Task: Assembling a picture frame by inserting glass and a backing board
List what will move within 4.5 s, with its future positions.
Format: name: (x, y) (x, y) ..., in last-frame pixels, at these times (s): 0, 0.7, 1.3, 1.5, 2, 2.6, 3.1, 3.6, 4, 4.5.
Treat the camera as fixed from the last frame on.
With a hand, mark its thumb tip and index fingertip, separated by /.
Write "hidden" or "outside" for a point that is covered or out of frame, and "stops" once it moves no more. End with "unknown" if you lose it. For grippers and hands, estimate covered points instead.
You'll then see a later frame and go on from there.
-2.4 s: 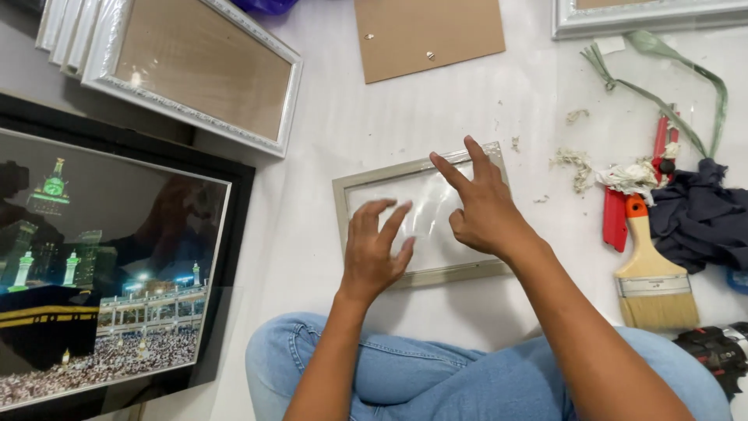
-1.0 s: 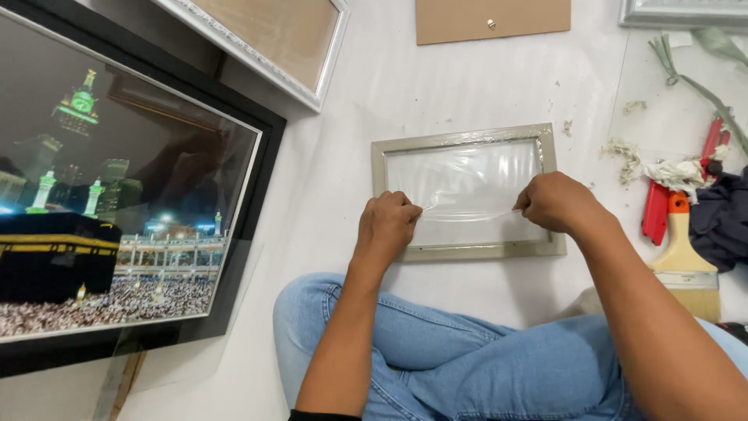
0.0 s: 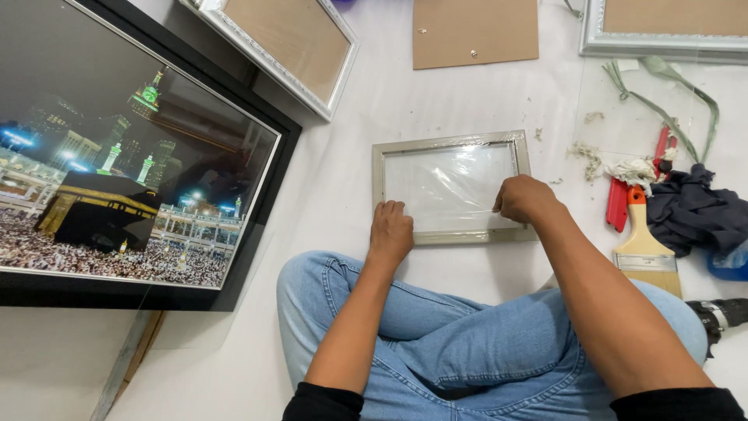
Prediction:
left hand: (405, 225)/(405, 224) (448, 250)/(440, 208) (459, 234)/(454, 229) (454, 230)/(451, 227) (452, 232)/(450, 229) (450, 228)/(447, 226) (454, 229)/(451, 227) (457, 230)/(454, 227) (456, 233)/(455, 211) (475, 264)/(474, 216)
right hand: (508, 215)/(499, 211) (431, 193)/(437, 168) (390, 184)/(413, 155) (389, 186)/(414, 155) (388, 186)/(412, 154) (388, 185)/(411, 154) (388, 188)/(408, 154) (389, 190)/(412, 157) (473, 189)/(498, 168) (473, 181)/(498, 157)

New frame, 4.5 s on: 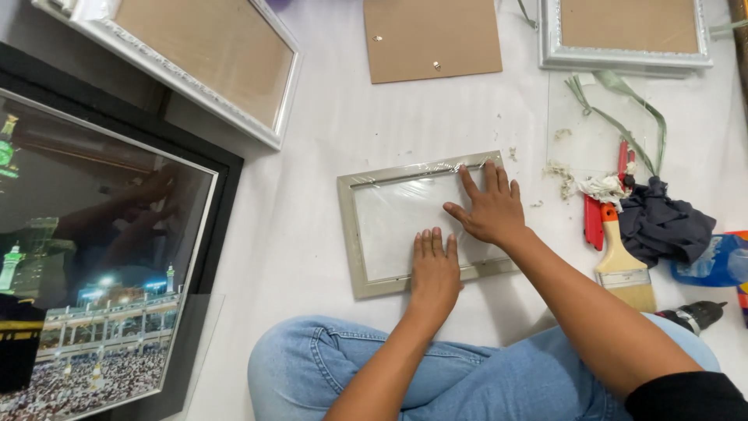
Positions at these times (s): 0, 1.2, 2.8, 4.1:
plastic-wrapped picture frame with grey-beige back: (428, 225) (426, 225) (391, 207) (422, 216)
brown backing board with metal hangers: (432, 33) (432, 33) (529, 200) (415, 191)
left hand: (458, 289)/(450, 237) (458, 287)/(449, 239) (425, 202)/(424, 202) (453, 288)/(441, 251)

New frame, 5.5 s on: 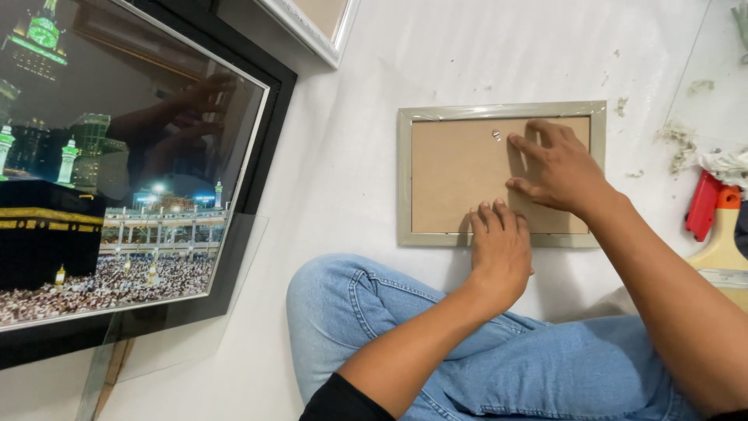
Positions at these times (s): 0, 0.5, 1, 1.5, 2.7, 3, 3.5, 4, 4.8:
left hand: (526, 265)/(510, 213) (528, 252)/(507, 207) (512, 230)/(494, 207) (465, 162)/(439, 121) (444, 233)/(429, 194) (449, 225)/(433, 198) (453, 227)/(436, 199) (418, 175)/(397, 177) (433, 194)/(412, 176)
right hand: (513, 182)/(515, 139) (528, 182)/(522, 152) (536, 173)/(537, 143) (543, 162)/(562, 121) (546, 235)/(541, 185) (551, 224)/(544, 185) (553, 225)/(557, 190) (588, 188)/(596, 186) (580, 184)/(591, 172)

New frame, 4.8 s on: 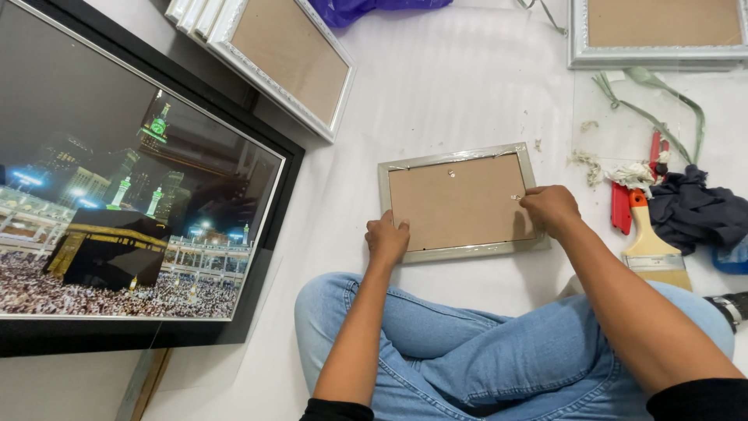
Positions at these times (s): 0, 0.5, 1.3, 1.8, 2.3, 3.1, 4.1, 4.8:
plastic-wrapped picture frame with grey-beige back: (460, 205) (459, 205) (461, 202) (456, 184) (455, 164) (396, 63) (325, 39) (306, 49)
brown backing board with metal hangers: (459, 203) (459, 204) (460, 202) (456, 184) (455, 164) (398, 68) (326, 40) (307, 50)
left hand: (406, 223)/(391, 215) (412, 222)/(395, 215) (394, 204)/(391, 206) (401, 186)/(391, 185) (450, 161)/(400, 102) (357, 69)/(337, 59) (294, 7)/(276, 2) (268, 25)/outside
right hand: (519, 205)/(529, 198) (520, 203)/(527, 198) (529, 199)/(542, 208) (527, 175)/(535, 191) (501, 168)/(503, 178) (469, 196)/(488, 180) (464, 217)/(476, 212) (463, 223)/(477, 218)

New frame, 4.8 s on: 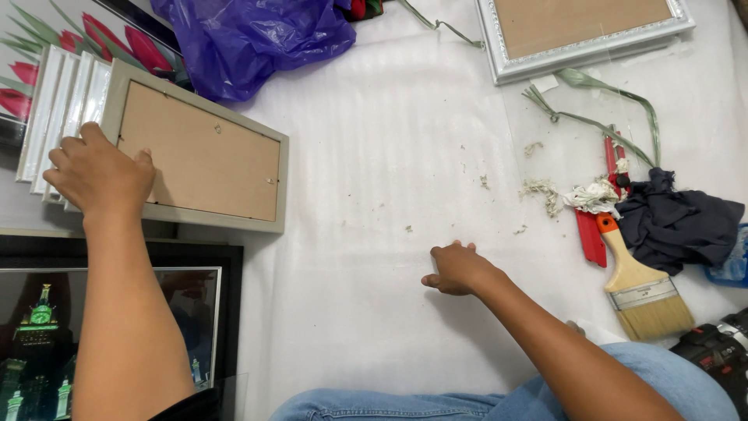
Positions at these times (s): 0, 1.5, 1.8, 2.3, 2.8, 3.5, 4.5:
plastic-wrapped picture frame with grey-beige back: (199, 152) (203, 169) stops
brown backing board with metal hangers: (201, 152) (205, 168) stops
clear glass pane: (582, 126) (582, 126) (564, 131) (565, 132) (339, 231) outside outside
left hand: (141, 151)/(90, 132) (442, 355)/(380, 301) (444, 353)/(380, 304) (445, 350)/(382, 302) (456, 338)/(391, 284) (434, 290)/(393, 273) (448, 294)/(403, 267)
right hand: (427, 280)/(443, 265) (590, 130)/(622, 123) (595, 119)/(620, 118) (643, 96)/(635, 101) (386, 169)/(390, 170) outside outside

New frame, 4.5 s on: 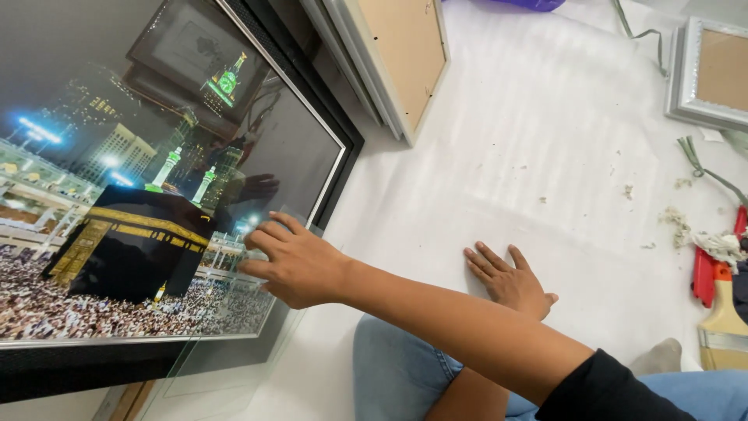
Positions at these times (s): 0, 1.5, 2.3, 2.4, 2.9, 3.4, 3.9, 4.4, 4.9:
clear glass pane: (245, 292) hidden (252, 271) stops
ornate silver picture frame with brown backing: (719, 70) outside (613, 174) (593, 196) (577, 199) (574, 235) (519, 238) (545, 228) (517, 242)
left hand: (535, 280)/(503, 236) (526, 268)/(508, 233) (513, 249)/(517, 250) (484, 244)/(521, 251) (517, 254)/(480, 236) (501, 189)/(492, 184) (470, 181)/(447, 188) (461, 153)/(420, 160) (477, 195)/(443, 186)
right hand: (261, 283)/(248, 264) (742, 110)/(726, 113) (654, 269)/(634, 256) (632, 289)/(616, 275) (600, 313)/(564, 305) outside (633, 221)/(622, 219) (701, 250)/(690, 195) (605, 251)/(614, 241)

